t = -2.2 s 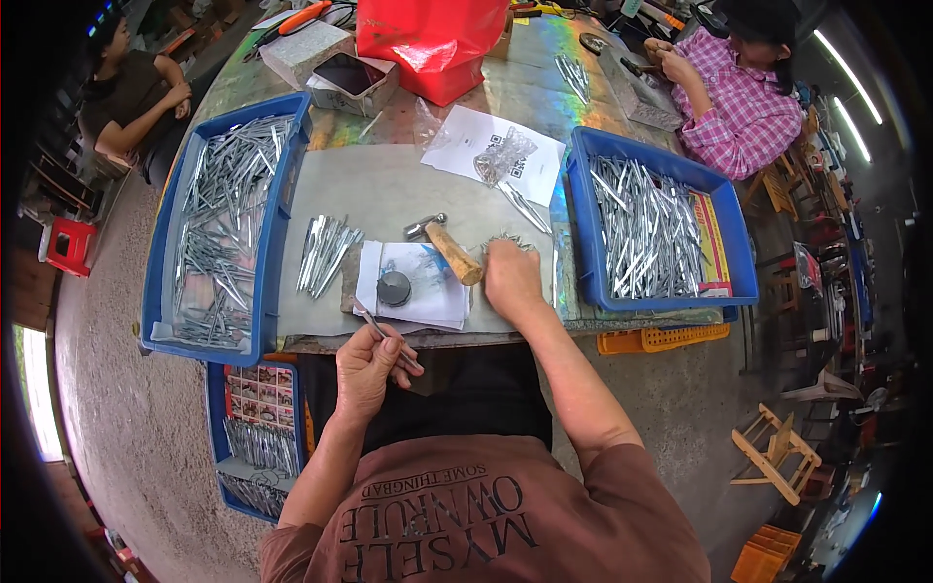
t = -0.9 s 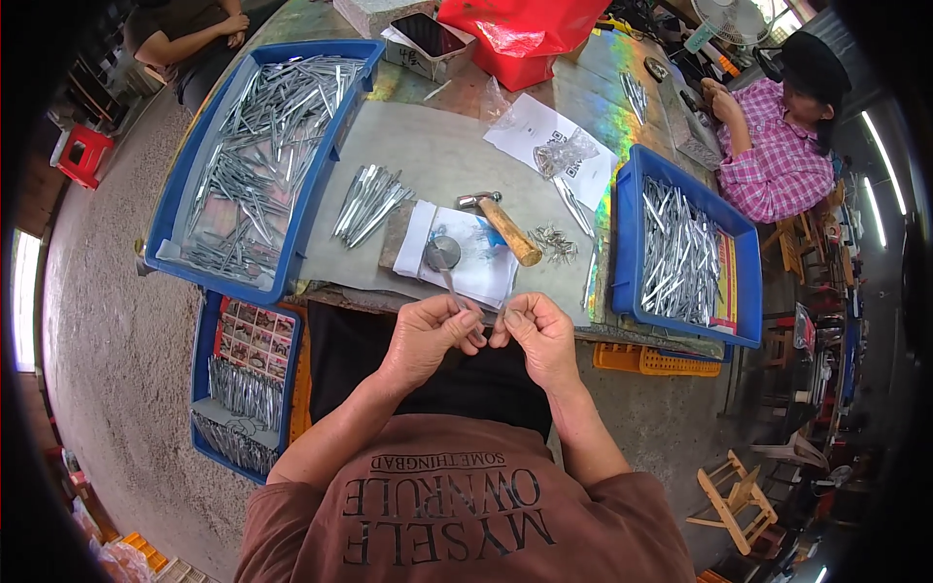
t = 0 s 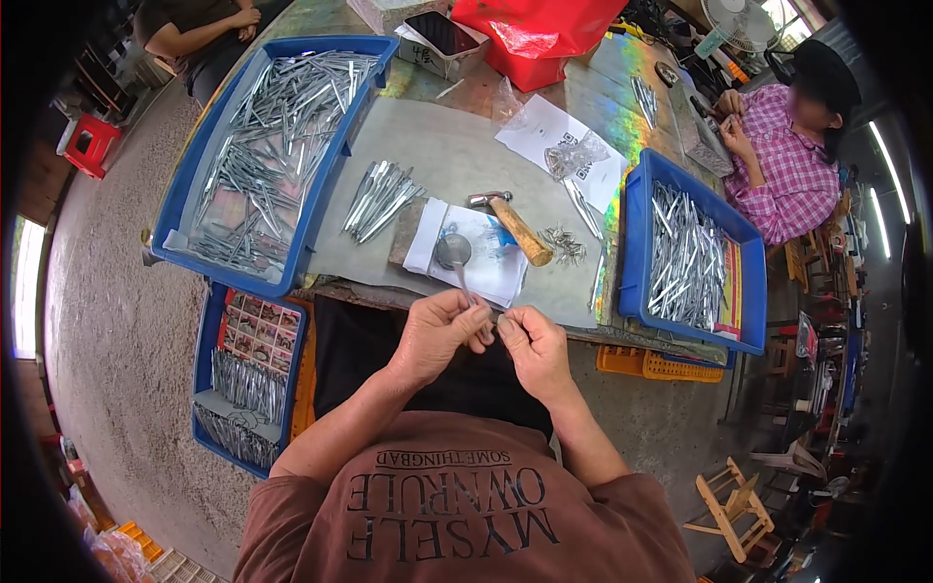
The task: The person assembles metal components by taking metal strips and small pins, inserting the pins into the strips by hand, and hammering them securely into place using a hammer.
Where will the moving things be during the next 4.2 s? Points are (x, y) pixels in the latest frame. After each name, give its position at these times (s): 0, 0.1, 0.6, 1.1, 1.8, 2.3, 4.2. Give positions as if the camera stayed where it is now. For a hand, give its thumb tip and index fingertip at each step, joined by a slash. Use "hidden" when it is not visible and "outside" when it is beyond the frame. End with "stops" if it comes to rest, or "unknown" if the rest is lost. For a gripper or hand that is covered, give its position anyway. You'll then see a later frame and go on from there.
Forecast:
ball-peen hammer with wooden handle: (515, 226) (515, 226) (515, 226) (515, 226) (515, 226) (515, 226) (635, 202)
thin metal strip: (466, 291) (452, 283) (444, 280) (437, 281) (430, 214) (438, 214) (478, 231)
left hand: (483, 308)/(486, 318) (471, 296)/(477, 302) (467, 294)/(473, 297) (457, 290)/(462, 291) (451, 223)/(452, 228) (455, 228)/(454, 227) (476, 240)/(472, 238)
right hand: (503, 321)/(505, 324) (501, 322)/(498, 328) (496, 318)/(488, 331) (485, 305)/(483, 319) (516, 316)/(500, 331) (565, 268)/(550, 284) (661, 296)/(686, 224)

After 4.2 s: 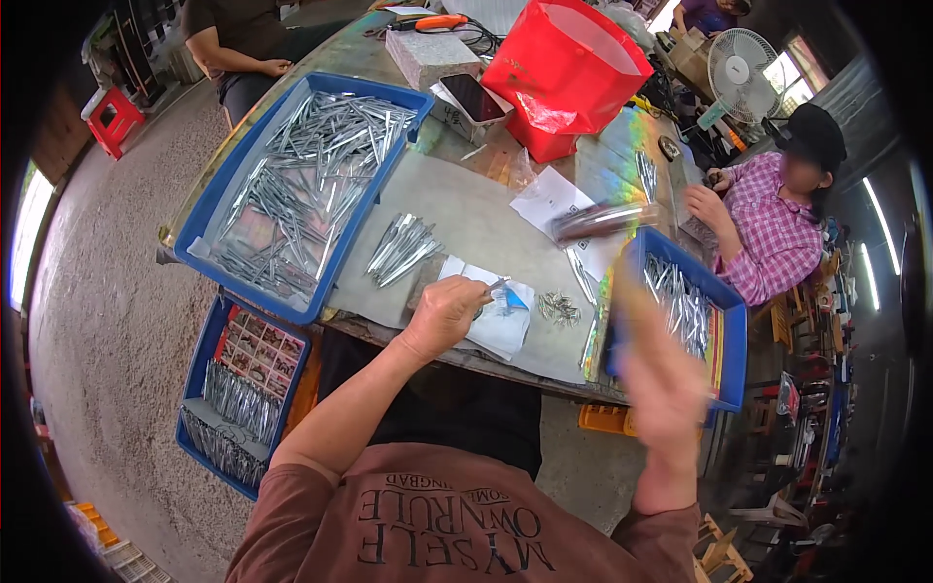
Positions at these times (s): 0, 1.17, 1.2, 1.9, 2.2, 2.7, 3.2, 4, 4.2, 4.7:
ball-peen hammer with wooden handle: (627, 277) (537, 292) (534, 291) (516, 284) stops
thin metal strip: (488, 289) (441, 240) (435, 236) hidden hidden hidden hidden hidden hidden hidden
thin metal strip: hidden hidden hidden hidden hidden hidden hidden (389, 286) (443, 336) (472, 373)
left hand: (486, 296)/(483, 294) (462, 259)/(462, 266) (457, 257)/(458, 266) (390, 259)/(384, 261) (392, 261)/(386, 262) (302, 238)/(295, 235) (297, 243)/(291, 241) (395, 295)/(396, 283) (450, 341)/(448, 334) (452, 348)/(466, 362)
right hand: (642, 351)/(665, 295) (547, 322)/(546, 292) (545, 320)/(541, 291) (545, 293)/(529, 281) (559, 307)/(537, 295) (574, 332)/(551, 322) (568, 336)/(548, 328) (512, 365)/(497, 368) (475, 373)/(462, 375) (499, 388)/(504, 385)

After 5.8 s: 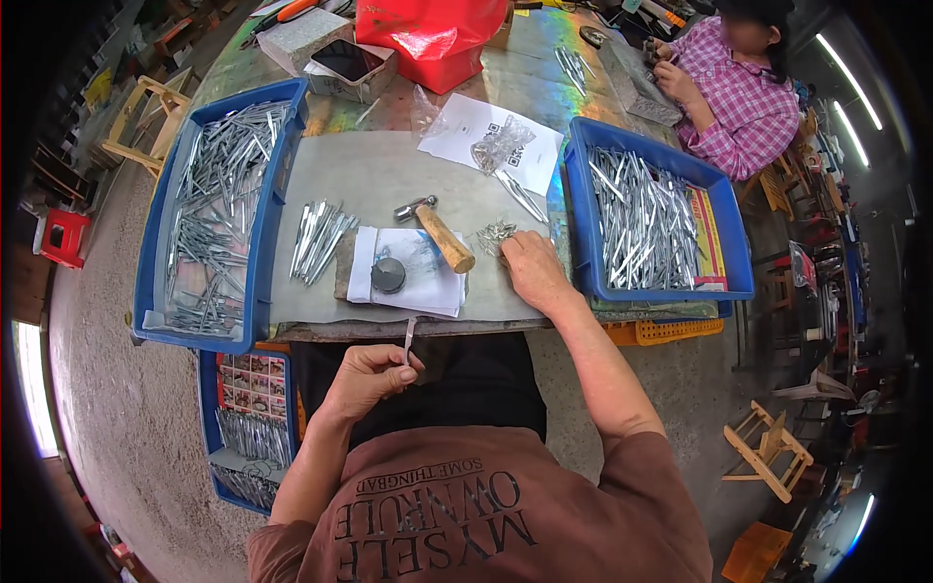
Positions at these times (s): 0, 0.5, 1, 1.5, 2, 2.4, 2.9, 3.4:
thin metal strip: (408, 344) (402, 336) (395, 322) (396, 307) (399, 311) (383, 308) (352, 252) (364, 241)
left hand: (417, 373)/(415, 372) (417, 362)/(419, 364) (418, 342)/(421, 344) (417, 317)/(425, 322) (425, 324)/(429, 323) (409, 317)/(415, 315) (378, 260)/(383, 264) (386, 249)/(389, 251)
right hand: (513, 256)/(510, 253) (518, 247)/(521, 249) (503, 294)/(497, 286) (455, 341)/(458, 318) (453, 336)/(462, 313) (437, 328)/(445, 301) (458, 326)/(453, 315) (467, 329)/(460, 321)

